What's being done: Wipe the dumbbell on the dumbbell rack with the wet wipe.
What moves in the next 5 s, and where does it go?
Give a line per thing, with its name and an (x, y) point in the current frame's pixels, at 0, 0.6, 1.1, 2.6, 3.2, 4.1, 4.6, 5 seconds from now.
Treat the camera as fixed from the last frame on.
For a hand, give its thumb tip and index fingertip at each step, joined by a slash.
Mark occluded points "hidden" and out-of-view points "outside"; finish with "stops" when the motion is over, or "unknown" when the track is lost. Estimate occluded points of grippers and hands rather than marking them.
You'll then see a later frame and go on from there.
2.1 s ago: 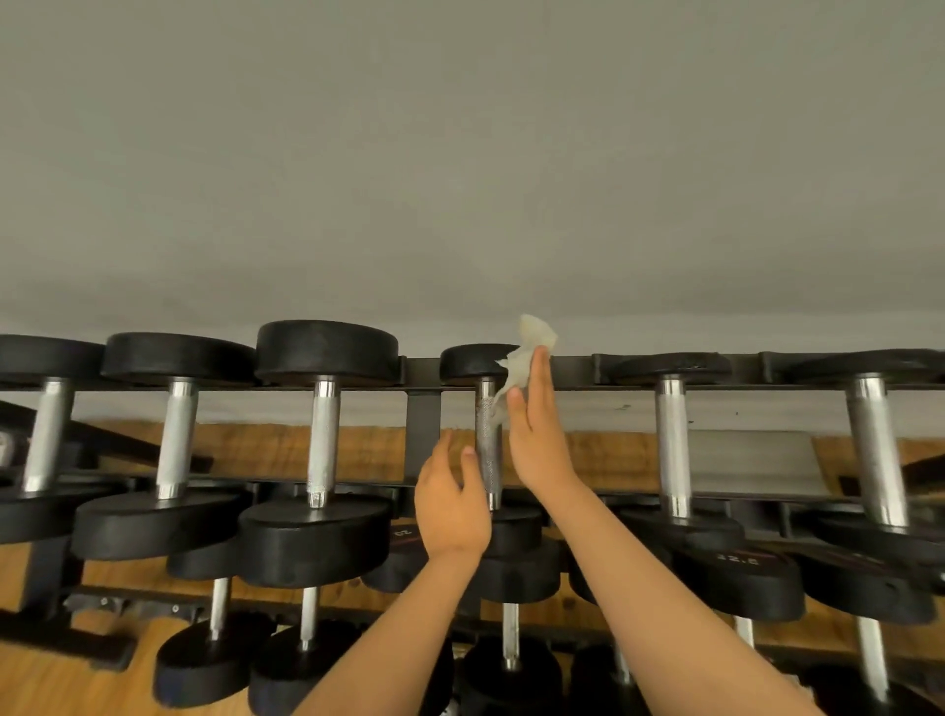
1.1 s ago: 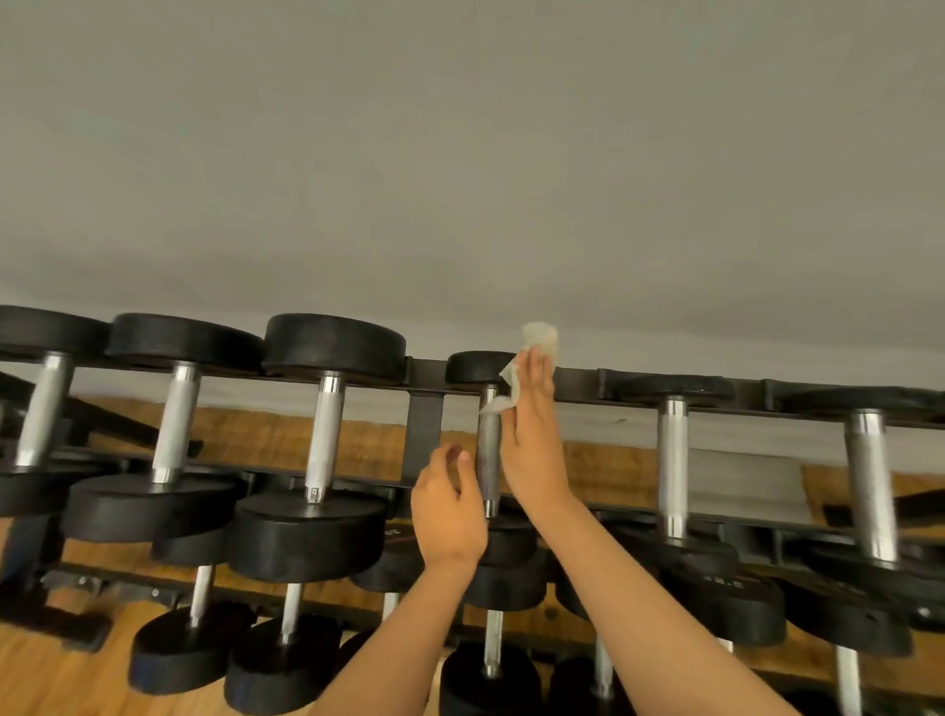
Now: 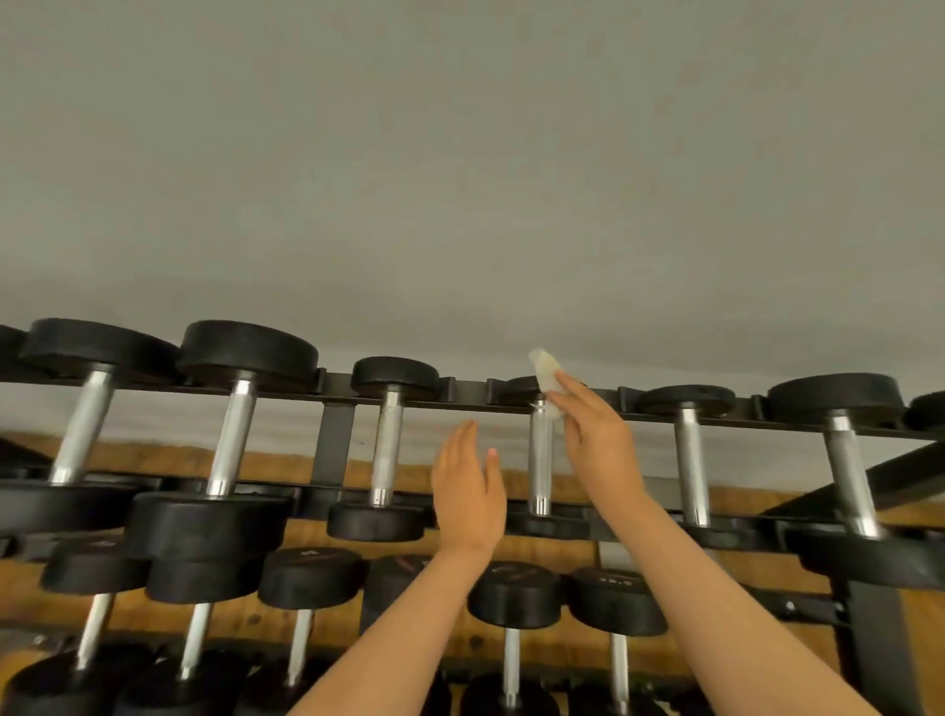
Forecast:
white wet wipe: (546, 373) (540, 394) (563, 379) (540, 360) (547, 375) (537, 393) (498, 398) (500, 397)
left hand: (491, 445)/(472, 419) (550, 452)/(531, 443) (556, 458)/(531, 441) (552, 457)/(528, 442) (544, 377)/(540, 347) (524, 381)/(525, 362) (496, 399)/(498, 382) (495, 394)/(500, 382)
right hand: (565, 420)/(552, 394) (566, 409)/(547, 366) (573, 425)/(576, 378) (566, 372)/(553, 359) (546, 411)/(558, 360) (539, 456)/(551, 440) (542, 462)/(554, 440) (542, 463)/(555, 440)

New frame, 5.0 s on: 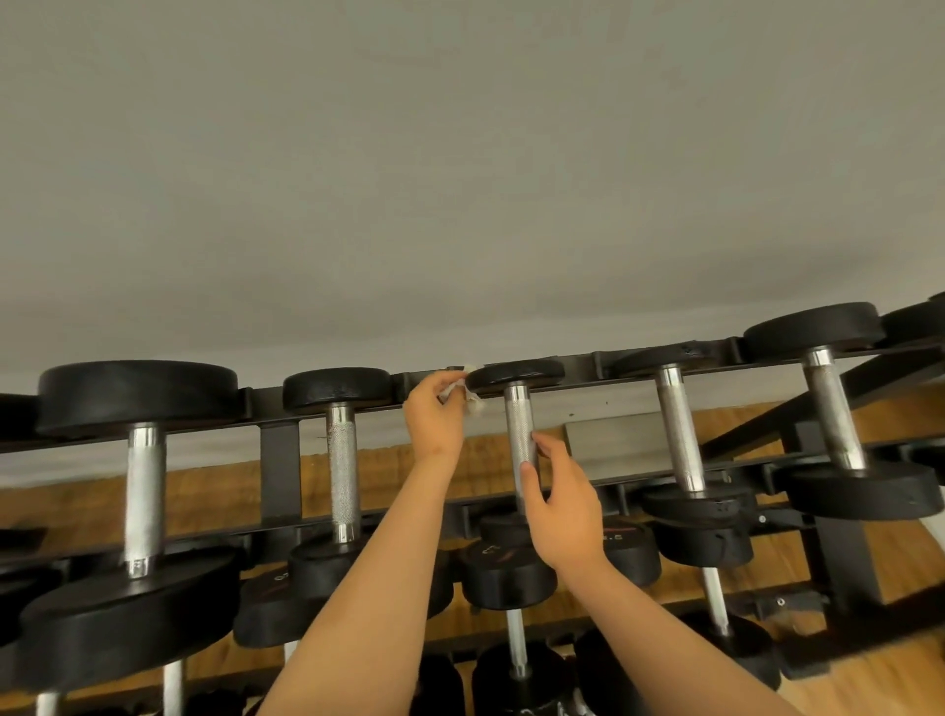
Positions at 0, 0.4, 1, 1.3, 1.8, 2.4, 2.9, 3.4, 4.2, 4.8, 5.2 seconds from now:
white wet wipe: (465, 390) (486, 411) (518, 419) (520, 408) (520, 409) (527, 406) (523, 405) (501, 407) (509, 420) (527, 415) (525, 409)
left hand: (459, 388)/(462, 373) (480, 414)/(472, 390) (499, 423)/(517, 412) (532, 400)/(505, 396) (527, 404)/(507, 397) (530, 392)/(507, 396) (525, 397)/(519, 400) (503, 402)/(502, 402) (490, 400)/(504, 402) (530, 411)/(505, 395) (502, 393)/(511, 397)

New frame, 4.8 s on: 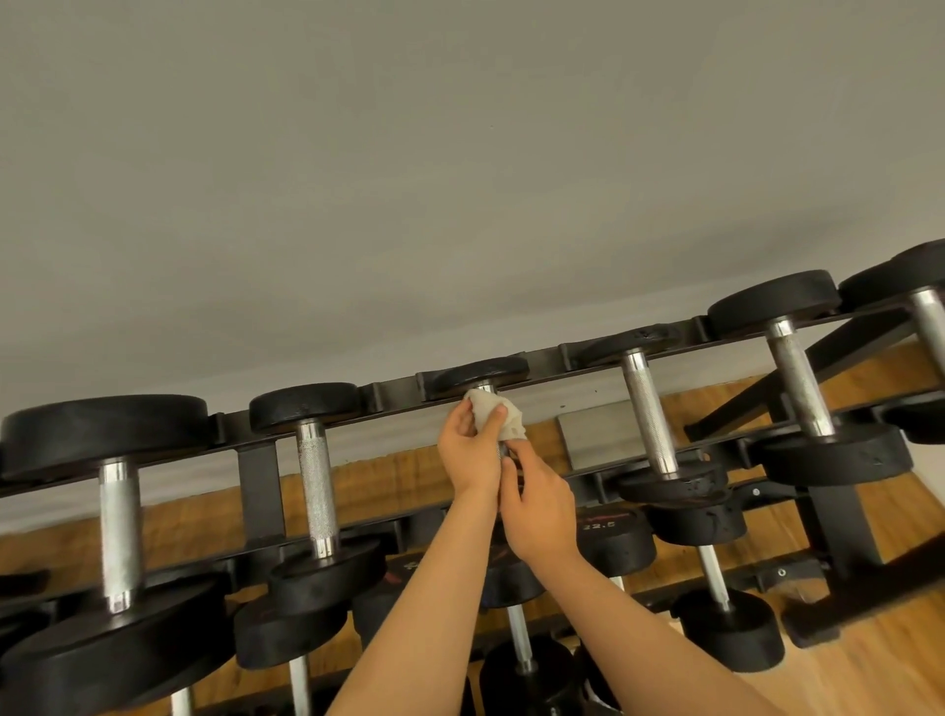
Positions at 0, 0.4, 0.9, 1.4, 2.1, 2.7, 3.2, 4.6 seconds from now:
white wet wipe: (496, 413) (492, 408) (496, 405) (503, 439) (503, 487) (498, 405) (503, 472) (505, 498)
left hand: (498, 409)/(473, 395) (468, 394)/(478, 398) (474, 393)/(474, 395) (489, 430)/(493, 433) (502, 499)/(493, 477) (477, 406)/(483, 405) (501, 488)/(500, 496) (467, 494)/(476, 483)
right hand: (503, 455)/(496, 446) (504, 457)/(502, 434) (508, 454)/(506, 433) (528, 449)/(525, 420) (528, 450)/(526, 419) (527, 449)/(519, 425) (523, 451)/(512, 443) (506, 502)/(518, 487)

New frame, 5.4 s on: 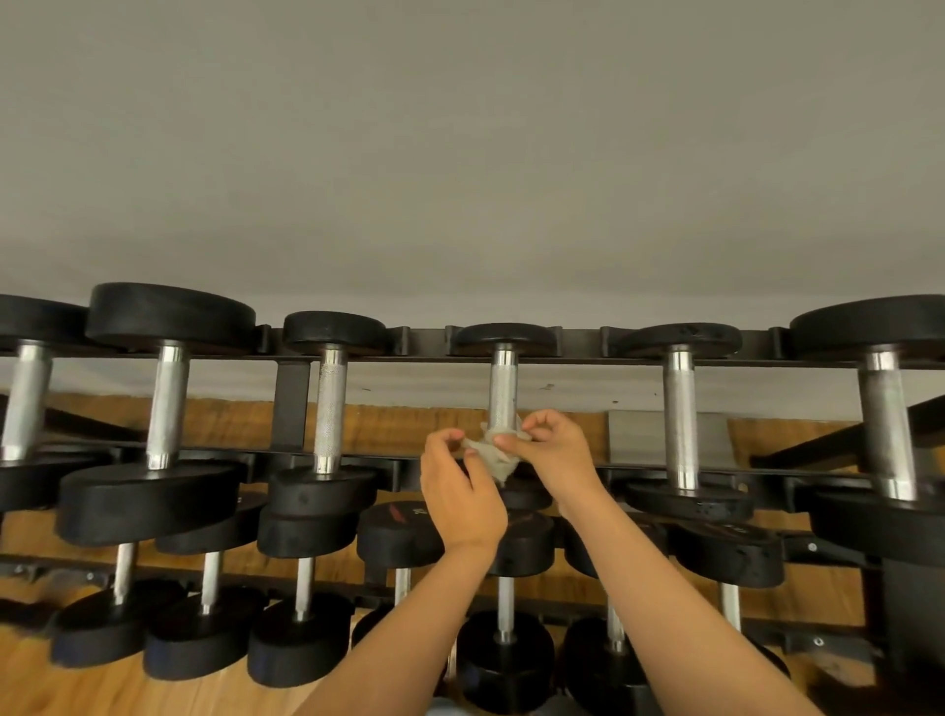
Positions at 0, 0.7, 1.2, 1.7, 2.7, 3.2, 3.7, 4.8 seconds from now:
white wet wipe: (498, 450) (496, 387) (497, 378) (502, 376) (504, 463) (498, 383) (505, 461) (526, 481)
right hand: (497, 442)/(521, 434) (513, 370)/(527, 374) (510, 359)/(522, 361) (519, 358)/(520, 366) (509, 457)/(519, 457) (501, 352)/(516, 360) (489, 459)/(515, 450) (535, 507)/(545, 469)

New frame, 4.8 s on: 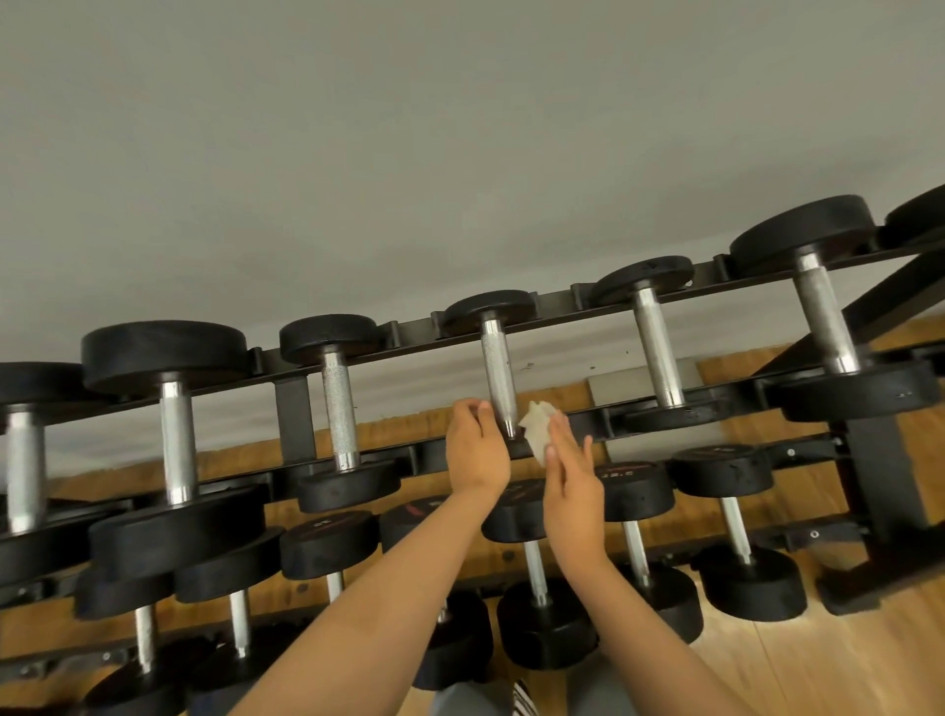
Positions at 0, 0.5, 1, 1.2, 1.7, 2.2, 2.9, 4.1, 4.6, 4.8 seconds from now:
white wet wipe: (537, 428) (553, 433) (540, 441) (526, 442) (479, 457) (498, 453) (497, 444) (470, 460) (465, 459) (474, 457)
left hand: (480, 400)/(489, 405) (468, 405)/(472, 398) (467, 404)/(474, 404) (473, 404)/(481, 407) (489, 458)/(481, 414) (506, 457)/(497, 459) (500, 447)/(492, 450) (458, 461)/(458, 442) (459, 460)/(461, 446) (472, 455)/(477, 446)
right hand: (550, 449)/(552, 414) (559, 453)/(550, 437) (551, 455)/(549, 427) (531, 463)/(536, 422) (489, 460)/(475, 441) (537, 428)/(517, 416) (527, 392)/(510, 393) (522, 391)/(517, 398) stops

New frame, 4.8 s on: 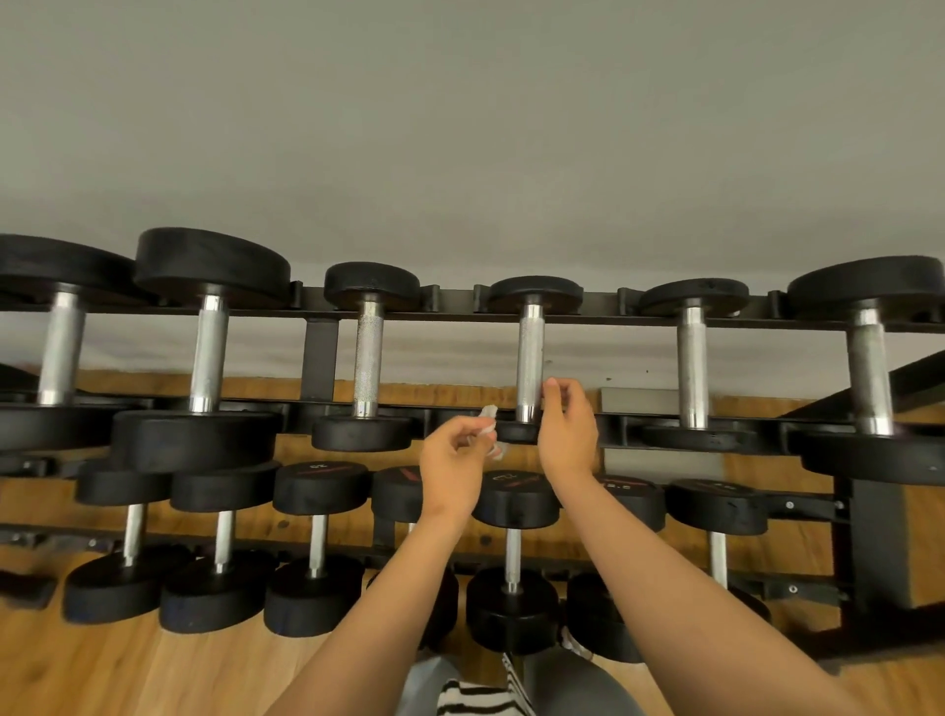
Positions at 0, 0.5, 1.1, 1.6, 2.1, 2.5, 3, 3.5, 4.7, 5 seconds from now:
white wet wipe: (490, 433) (560, 438) (693, 439) (737, 439) (695, 444) (667, 445) (661, 437) (650, 436) (753, 432) (738, 434)
left hand: (489, 430)/(496, 422) (567, 443)/(573, 430) (687, 433)/(692, 426) (750, 441)/(751, 428) (688, 425)/(693, 421) (654, 421)/(656, 419) (656, 443)/(662, 424) (638, 435)/(646, 420) (727, 433)/(750, 413) (687, 389)/(675, 376)
right hand: (550, 381)/(541, 386) (562, 408)/(545, 407) (742, 418)/(718, 413) (769, 414)/(748, 416) (734, 382)/(715, 387) (745, 384)/(727, 388) (743, 387)/(721, 393) (740, 387)/(718, 392) (750, 435)/(749, 410) (736, 451)/(734, 427)

